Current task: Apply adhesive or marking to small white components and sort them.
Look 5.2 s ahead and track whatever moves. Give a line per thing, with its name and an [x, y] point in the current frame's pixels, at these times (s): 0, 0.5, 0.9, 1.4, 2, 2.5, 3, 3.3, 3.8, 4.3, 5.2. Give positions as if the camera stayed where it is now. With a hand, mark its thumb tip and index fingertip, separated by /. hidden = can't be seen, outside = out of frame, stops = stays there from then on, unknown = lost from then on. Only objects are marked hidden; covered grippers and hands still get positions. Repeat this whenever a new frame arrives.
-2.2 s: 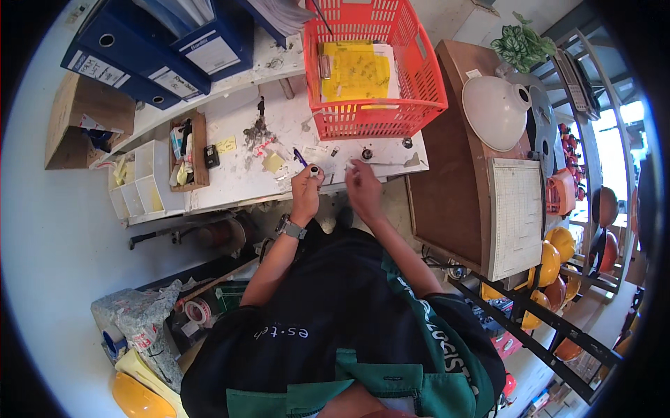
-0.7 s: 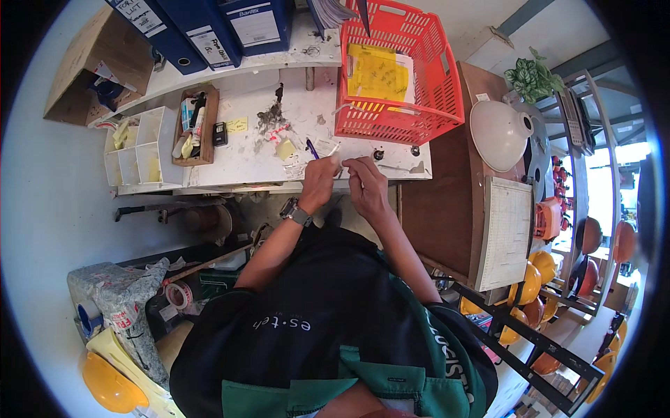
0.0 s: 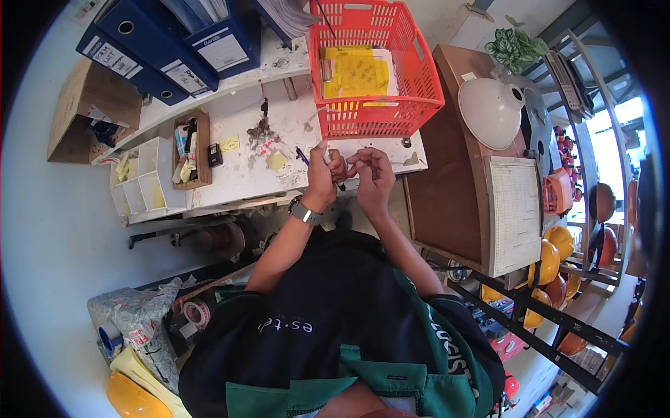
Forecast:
white marker pen: [328, 158] [345, 161] [356, 163] [355, 158] [358, 165] [354, 161] [350, 154] [371, 162] [380, 162] [394, 150] [311, 165]
black marker cap: hidden hidden hidden hidden hidden hidden hidden [344, 158] [337, 162] [329, 166] [293, 166]
left hand: [321, 140]/[328, 168] [336, 141]/[341, 156] [345, 150]/[357, 156] [267, 160]/[288, 146] [309, 168]/[320, 165] [313, 170]/[322, 166] [327, 174]/[322, 161] [340, 172]/[336, 154] [350, 172]/[342, 169] [350, 175]/[334, 183] [315, 167]/[298, 176]
right hand: [361, 162]/[361, 152] [379, 169]/[378, 163] [352, 170]/[360, 157] [348, 158]/[350, 154] [350, 166]/[351, 160] [347, 162]/[348, 157] [348, 160]/[350, 156] [363, 148]/[361, 159] [365, 152]/[367, 164] [391, 141]/[388, 146] [371, 163]/[385, 148]

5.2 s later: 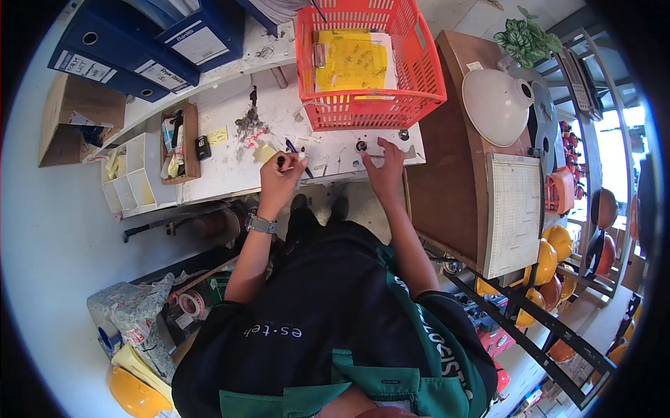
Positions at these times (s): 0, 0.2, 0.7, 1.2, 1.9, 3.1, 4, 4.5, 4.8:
white marker pen: [300, 160] [309, 168] [322, 156] [318, 164] [317, 170] [326, 172] stops
black marker cap: [281, 161] [289, 161] [292, 159] [289, 164] [290, 168] [300, 171] stops
small black ink bottle: [361, 146] [362, 145] [373, 142] [365, 157] [369, 163] [374, 164] [375, 166] [380, 164] [382, 165]
left hand: [304, 162]/[286, 172] [313, 162]/[294, 171] [324, 161]/[302, 170] [328, 165]/[300, 175] [328, 172]/[297, 181] [337, 175]/[306, 183] stops
right hand: [365, 155]/[381, 140] [356, 153]/[366, 141] [366, 149]/[368, 130] [359, 162]/[365, 142] [364, 166]/[366, 146] [372, 167]/[373, 150] stops

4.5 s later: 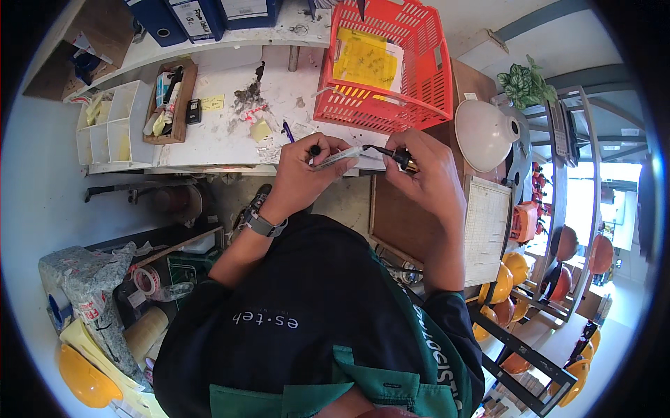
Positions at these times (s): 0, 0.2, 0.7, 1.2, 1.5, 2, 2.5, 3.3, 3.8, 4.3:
white marker pen: [339, 157] [342, 157] [340, 159] [339, 159] [337, 154] [320, 148] [324, 153] [354, 164] [338, 169] [305, 175]
black marker cap: [314, 150] [314, 151] [313, 153] [312, 152] [306, 153] [288, 155] [290, 141] [319, 148] [317, 162] hidden
small black ink bottle: [403, 159] [405, 160] [402, 162] [400, 160] [399, 156] [361, 138] stops
left hand: [349, 162]/[318, 163] [350, 163]/[317, 165] [349, 165]/[316, 167] [348, 164]/[316, 166] [342, 160]/[311, 164] [324, 154]/[297, 162] [325, 147]/[300, 151] [317, 145]/[316, 141] [319, 172]/[309, 166] [296, 160]/[287, 161]
right hand: [389, 162]/[396, 147] [392, 161]/[397, 147] [390, 164]/[396, 150] [389, 163]/[394, 150] [383, 159]/[389, 141] [349, 138]/[366, 125] [342, 157]/[360, 137] [359, 173]/[357, 156] [351, 181]/[349, 165] [314, 173]/[312, 185]

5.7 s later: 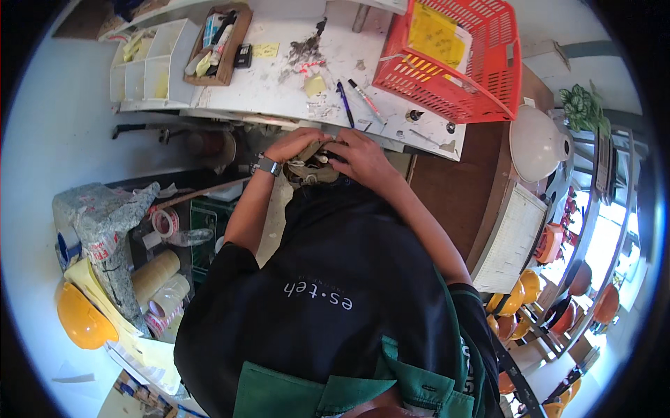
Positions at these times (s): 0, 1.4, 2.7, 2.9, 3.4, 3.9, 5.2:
white marker pen: hidden [368, 123] [383, 128] [390, 128] [384, 131] [330, 128] [327, 146]
black marker cap: hidden [330, 126] [482, 133] [431, 134] [385, 128] [352, 125] hidden
left hand: [320, 134]/[327, 140] [312, 119]/[314, 126] [385, 130]/[356, 149] [393, 130]/[363, 150] [390, 136]/[353, 150] [331, 128]/[324, 112] [283, 142]/[275, 145]
right hand: [334, 162]/[328, 146] [404, 126]/[394, 117] [492, 117]/[484, 136] [438, 116]/[441, 137] [393, 119]/[411, 132] [354, 110]/[362, 135] [343, 150]/[365, 149]

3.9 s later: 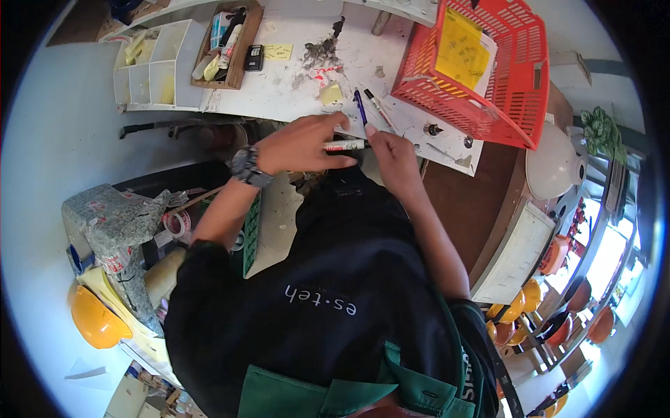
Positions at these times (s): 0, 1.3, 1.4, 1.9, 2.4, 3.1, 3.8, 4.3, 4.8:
white marker pen: [344, 145] [341, 170] [335, 173] hidden hidden hidden hidden hidden hidden
left hand: [345, 146]/[339, 127] [296, 155]/[287, 158] [298, 154]/[290, 158] [301, 183]/[300, 173] [298, 197]/[297, 184] [276, 180]/[280, 167] [284, 171]/[276, 174] [271, 155]/[272, 153] [262, 149]/[267, 144]
right hand: [371, 128]/[378, 153] [358, 176]/[380, 174] [339, 177]/[359, 172] [336, 168]/[334, 166] [428, 213]/[421, 208] [412, 243]/[408, 236] [404, 254]/[402, 245] [374, 261]/[375, 251] [424, 150]/[412, 152]

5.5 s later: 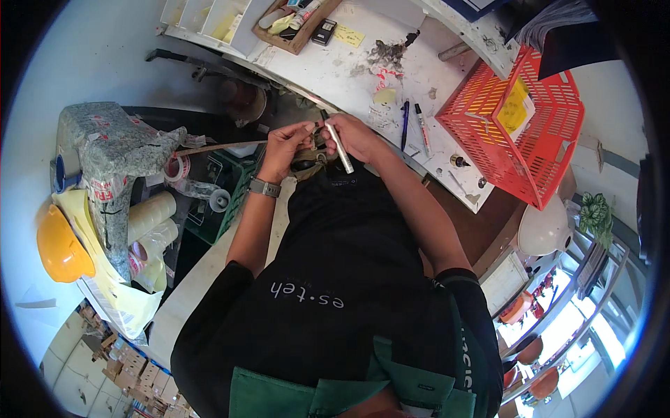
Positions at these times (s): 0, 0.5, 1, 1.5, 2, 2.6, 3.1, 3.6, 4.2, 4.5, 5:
white marker pen: [338, 145] [337, 146] [340, 124] [386, 110] [447, 132] [480, 162] [485, 168] [482, 163] [473, 135] [478, 145] [474, 151]
black marker cap: [325, 116] [315, 124] [333, 115] hidden hidden [501, 169] [510, 172] [514, 163] [513, 158] [509, 163] [500, 161]
left hand: [309, 128]/[313, 125] [306, 129]/[307, 121] [288, 173]/[288, 167] [328, 134]/[328, 111] [458, 130]/[463, 89] [475, 181]/[498, 129] [487, 182]/[510, 138] [486, 176]/[510, 134] [483, 142]/[494, 102] [490, 152]/[499, 113] [489, 153]/[494, 119]
right hand: [327, 122]/[321, 126] [308, 145]/[313, 144] [326, 129]/[337, 128] [405, 70]/[381, 84] [474, 150]/[471, 142] [492, 178]/[508, 169] [499, 180]/[516, 173] [507, 173]/[518, 166] [515, 171]/[512, 156] [511, 172]/[515, 159] [518, 166]/[503, 164]

